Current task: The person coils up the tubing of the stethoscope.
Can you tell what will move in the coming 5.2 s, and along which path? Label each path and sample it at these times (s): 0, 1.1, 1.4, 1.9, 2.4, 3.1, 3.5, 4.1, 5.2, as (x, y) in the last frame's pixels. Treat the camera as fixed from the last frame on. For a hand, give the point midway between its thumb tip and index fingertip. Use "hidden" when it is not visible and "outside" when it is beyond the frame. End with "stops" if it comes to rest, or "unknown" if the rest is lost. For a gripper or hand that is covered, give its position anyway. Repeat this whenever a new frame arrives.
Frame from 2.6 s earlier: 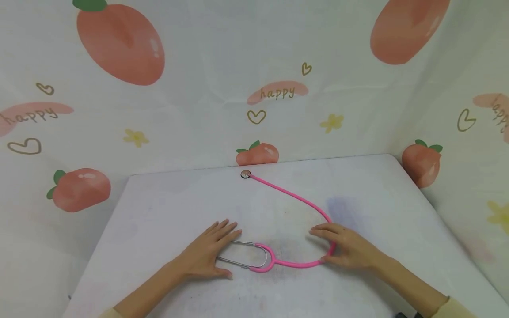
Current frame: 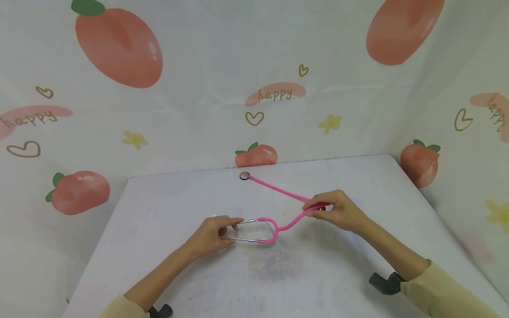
pink stethoscope: (279, 230) (289, 221) (286, 218) (284, 215) (282, 210) (281, 208) (281, 208) (278, 208) (263, 184)
left hand: (237, 234) (249, 230) (249, 228) (251, 224) (255, 215) (254, 210) (258, 209) (256, 211) (239, 194)
right hand: (305, 215) (290, 192) (282, 191) (273, 189) (268, 189) (262, 193) (262, 195) (259, 198) (278, 185)

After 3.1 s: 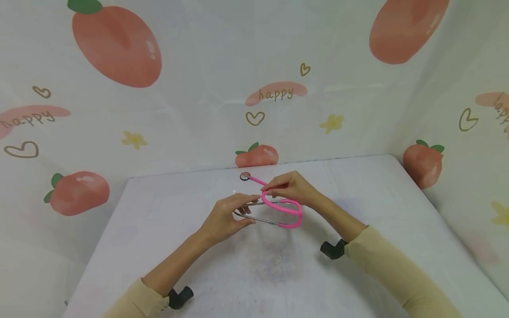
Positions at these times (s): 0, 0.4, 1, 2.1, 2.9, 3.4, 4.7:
pink stethoscope: (282, 209) (282, 209) (279, 209) (264, 185) (259, 182) (253, 178) (255, 194)
left hand: (255, 212) (258, 211) (256, 213) (240, 195) (235, 189) (231, 184) (239, 195)
right hand: (263, 194) (263, 196) (260, 200) (279, 186) (285, 195) (285, 199) (273, 216)

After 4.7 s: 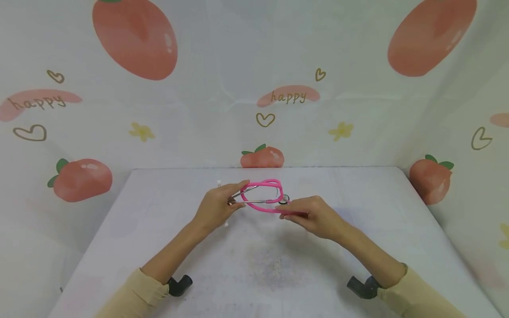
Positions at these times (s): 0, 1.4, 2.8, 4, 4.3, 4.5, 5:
pink stethoscope: (261, 195) (262, 200) (275, 211) (273, 206) (271, 202) (267, 195) (259, 182)
left hand: (244, 195) (251, 202) (259, 215) (257, 212) (253, 208) (249, 202) (242, 191)
right hand: (278, 219) (264, 201) (266, 180) (266, 189) (270, 189) (274, 190) (281, 199)

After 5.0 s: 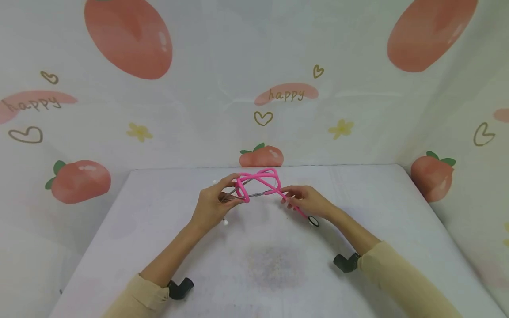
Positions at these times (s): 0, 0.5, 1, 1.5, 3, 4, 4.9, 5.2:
pink stethoscope: (258, 182) (249, 177) (244, 177) (244, 181) (256, 195) (262, 204) stops
left hand: (240, 191) (231, 183) (229, 181) (229, 185) (243, 199) (248, 207) (251, 211) (253, 212)
right hand: (280, 199) (279, 208) (274, 220) (276, 219) (274, 207) (271, 193) (268, 180) (266, 177)

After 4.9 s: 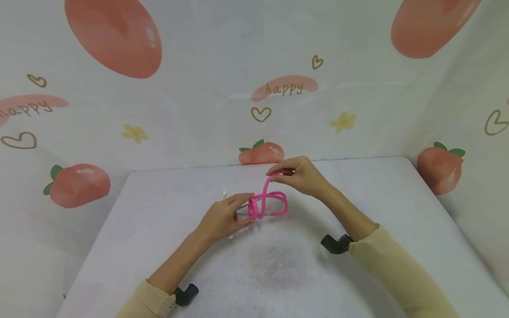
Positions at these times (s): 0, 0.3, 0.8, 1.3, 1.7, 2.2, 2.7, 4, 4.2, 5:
pink stethoscope: (263, 203) (264, 203) (268, 205) (267, 204) (267, 202) (264, 199) (261, 193) (252, 180) (251, 180) (255, 188)
left hand: (251, 211) (253, 212) (256, 214) (253, 214) (254, 209) (251, 206) (247, 198) (239, 184) (239, 185) (244, 191)
right hand: (267, 179) (266, 176) (267, 178) (268, 185) (267, 187) (269, 194) (270, 198) (263, 202) (262, 203) (266, 195)

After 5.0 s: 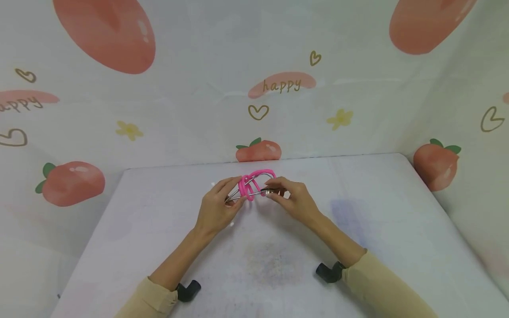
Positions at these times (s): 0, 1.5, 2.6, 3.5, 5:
pink stethoscope: (252, 185) (257, 186) (258, 189) (257, 190) (271, 196)
left hand: (241, 189) (248, 194) (248, 195) (248, 195) (256, 202)
right hand: (264, 193) (268, 177) (266, 181) (267, 181) (284, 196)

